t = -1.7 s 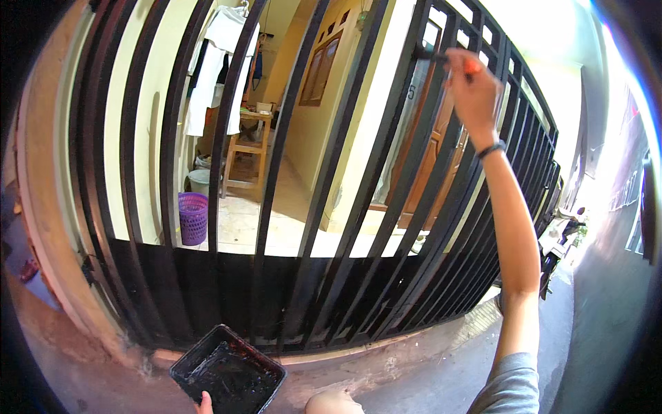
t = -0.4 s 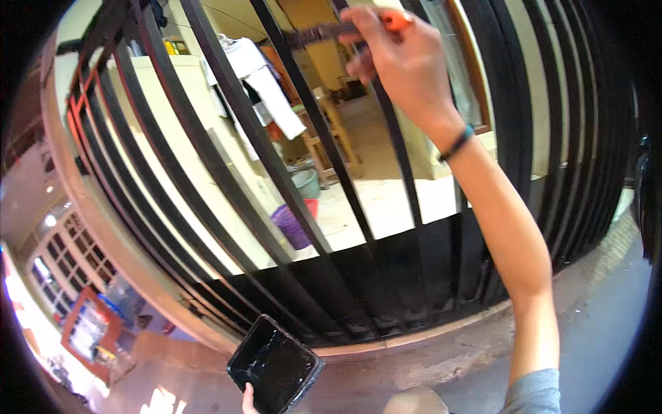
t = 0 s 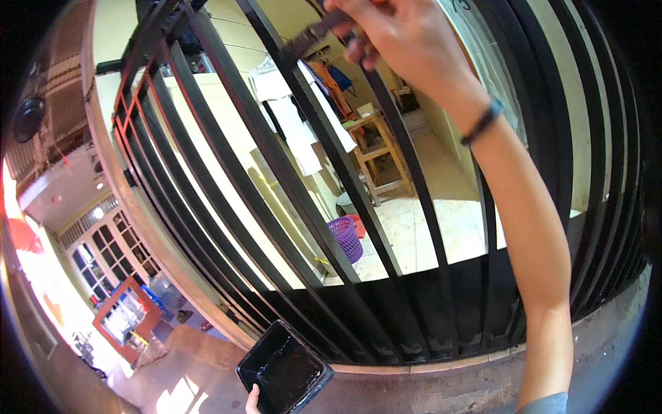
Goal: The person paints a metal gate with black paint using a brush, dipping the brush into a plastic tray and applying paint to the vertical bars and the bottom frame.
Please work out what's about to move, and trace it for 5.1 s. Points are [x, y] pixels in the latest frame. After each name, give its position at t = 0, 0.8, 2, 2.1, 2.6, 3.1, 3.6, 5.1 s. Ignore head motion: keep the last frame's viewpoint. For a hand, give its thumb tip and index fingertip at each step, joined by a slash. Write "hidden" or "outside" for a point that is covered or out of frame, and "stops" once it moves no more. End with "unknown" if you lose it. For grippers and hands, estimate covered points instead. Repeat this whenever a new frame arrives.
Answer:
paintbrush with orange-tipped handle: [329, 23] hidden [338, 229] [358, 275] [415, 307] [420, 335] [420, 360] [429, 371]
black plastic paint tray: [283, 371] [292, 372] [320, 383] [319, 384] [321, 387] [323, 386] [319, 385] [308, 392]
left hand: [253, 386]/[268, 378] [262, 388]/[281, 379] [289, 394]/[305, 387] [287, 395]/[303, 388] [283, 398]/[300, 394] [283, 394]/[301, 389] [282, 395]/[297, 389] outside/[266, 401]
right hand: outside/[336, 10] outside [348, 236]/[333, 226] [368, 286]/[353, 277] [422, 328]/[412, 319] [424, 346]/[421, 339] [422, 366]/[421, 359] [431, 382]/[428, 373]

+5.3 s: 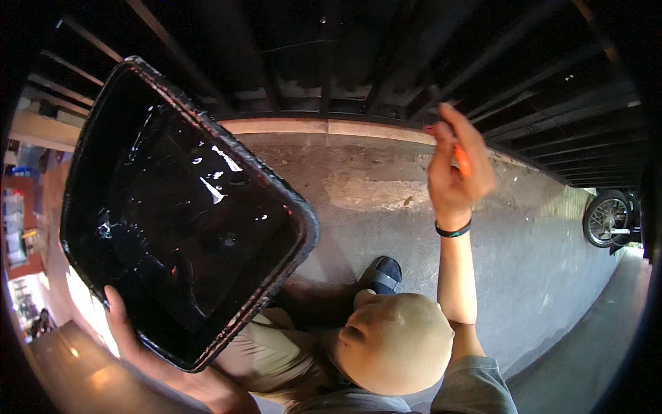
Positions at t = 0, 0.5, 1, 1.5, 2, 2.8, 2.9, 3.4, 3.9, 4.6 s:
paintbrush with orange-tipped handle: [446, 126] [527, 125] [288, 198] [367, 231] [396, 235] [363, 214] [370, 219] [487, 130] [431, 128] [422, 145]
black plastic paint tray: [184, 215] [222, 203] [198, 214] [216, 196] [226, 190] [210, 194] [206, 195] [164, 211] [115, 236] [126, 241]
left hand: [201, 313]/[118, 292] [166, 256]/[185, 231] [166, 251]/[176, 209] [175, 240]/[184, 209] [174, 236]/[190, 206] [159, 241]/[178, 217] [158, 243]/[178, 218] [120, 297]/[126, 249] [151, 328]/[84, 293] [163, 324]/[96, 294]
right hand: [435, 128]/[443, 113] [611, 201]/[572, 134] [261, 153]/[287, 167] [403, 269]/[393, 227] [426, 266]/[411, 238] [427, 251]/[414, 215] [444, 252]/[424, 208] [518, 158]/[506, 134] [428, 136]/[429, 119] [417, 152]/[418, 136]

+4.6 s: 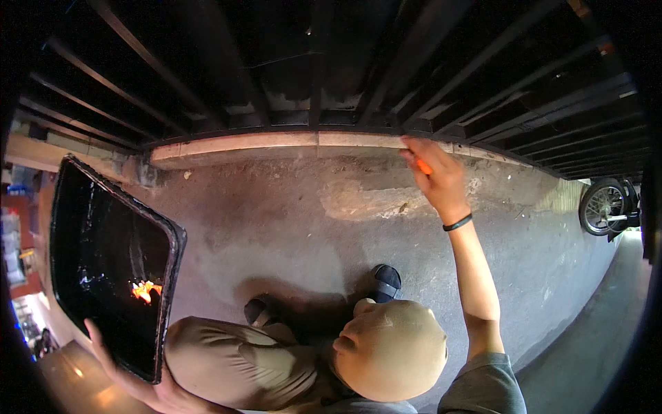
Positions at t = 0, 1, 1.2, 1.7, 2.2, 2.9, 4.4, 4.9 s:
paintbrush with orange-tipped handle: [411, 151] [358, 130] [347, 125] [359, 117] [344, 115] [363, 134] [356, 127] [358, 150]
left hand: [159, 349]/[90, 322] [141, 346]/[86, 328] [138, 347]/[86, 326] [136, 342]/[84, 327] [138, 337]/[83, 326] [139, 341]/[81, 328] [142, 341]/[85, 332] [135, 338]/[83, 326]
right hand: [406, 158]/[407, 142] [356, 143]/[353, 126] [351, 135]/[347, 120] [352, 126]/[356, 110] [342, 124]/[344, 110] [355, 137]/[355, 121] [353, 135]/[349, 119] [354, 148]/[351, 131]

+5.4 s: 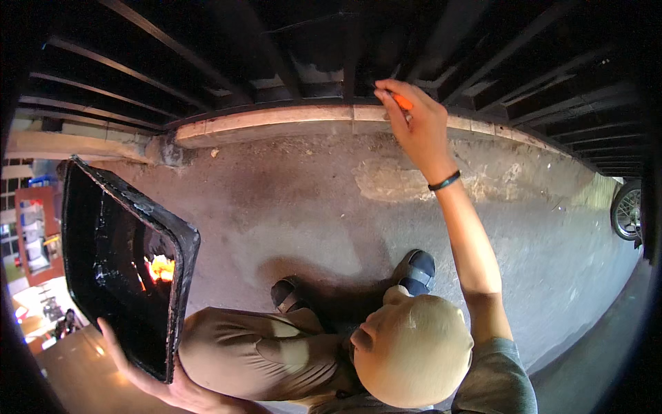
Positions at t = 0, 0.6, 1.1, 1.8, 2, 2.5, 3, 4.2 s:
paintbrush with orange-tipped handle: [387, 93] [418, 84] [406, 100] [438, 98] [462, 47] [439, 25] hidden hidden
black plastic paint tray: [128, 267] [129, 266] [131, 263] [138, 260] stops
left hand: [158, 331]/[101, 320] [162, 330]/[102, 321] [140, 324]/[110, 299] [109, 318]/[113, 286] [109, 315]/[116, 286] [111, 318]/[119, 287] [118, 313]/[125, 282] [111, 312]/[125, 278]
right hand: [386, 97]/[386, 84] [407, 97]/[409, 81] [400, 103]/[406, 88] [430, 107]/[438, 89] [440, 79]/[460, 47] [418, 51]/[440, 23] unknown

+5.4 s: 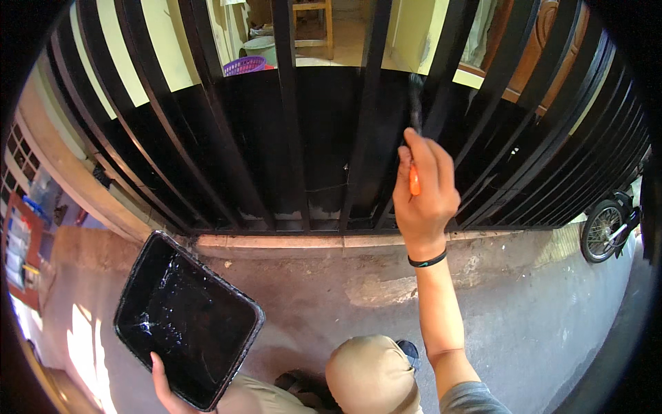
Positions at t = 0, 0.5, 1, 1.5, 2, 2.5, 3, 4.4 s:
paintbrush with orange-tipped handle: [416, 128] [396, 187] [389, 197] [387, 203] [385, 210] [385, 191] [376, 191] [394, 229]
black plastic paint tray: [188, 321] [186, 322] [186, 322] [187, 323] [190, 322] [199, 320] [199, 320] [203, 317]
right hand: [400, 155]/[408, 138] [387, 201]/[393, 186] [380, 213]/[386, 199] [378, 221]/[385, 207] [377, 224]/[383, 211] [372, 219]/[371, 206] [365, 222]/[365, 211] [388, 250]/[385, 236]

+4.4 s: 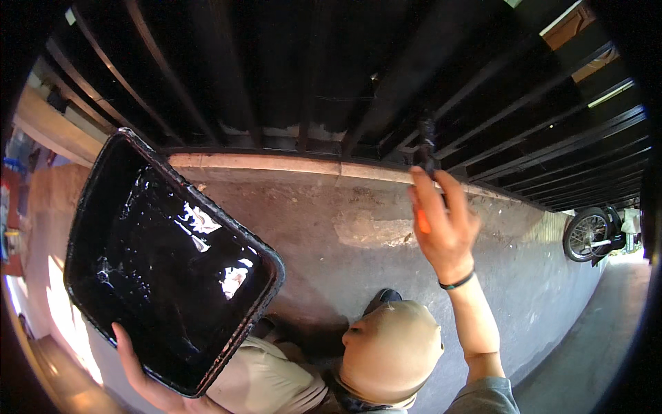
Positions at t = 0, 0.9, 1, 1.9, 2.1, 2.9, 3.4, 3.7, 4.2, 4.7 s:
paintbrush with orange-tipped handle: [427, 166] [391, 155] [394, 159] [387, 168] [393, 161] [402, 148] [437, 127] [501, 115] [557, 33] [609, 189]
black plastic paint tray: [171, 264] [160, 271] [161, 269] [156, 270] [157, 271] [167, 261] [174, 257] [168, 247] [211, 225] [259, 234]
left hand: [116, 331]/[122, 299] [150, 350]/[110, 320] [163, 354]/[107, 324] [171, 351]/[101, 325] [179, 355]/[105, 328] [115, 321]/[127, 291] [125, 317]/[142, 281] [125, 302]/[141, 268] [172, 270]/[171, 239] [205, 271]/[216, 246]
right hand: [413, 189]/[416, 172] [383, 165]/[391, 154] [386, 166]/[395, 154] [381, 172]/[387, 163] [387, 166]/[394, 154] [399, 164]/[405, 150] [431, 145]/[439, 131] [498, 113]/[499, 96] [595, 44]/[572, 23] unknown

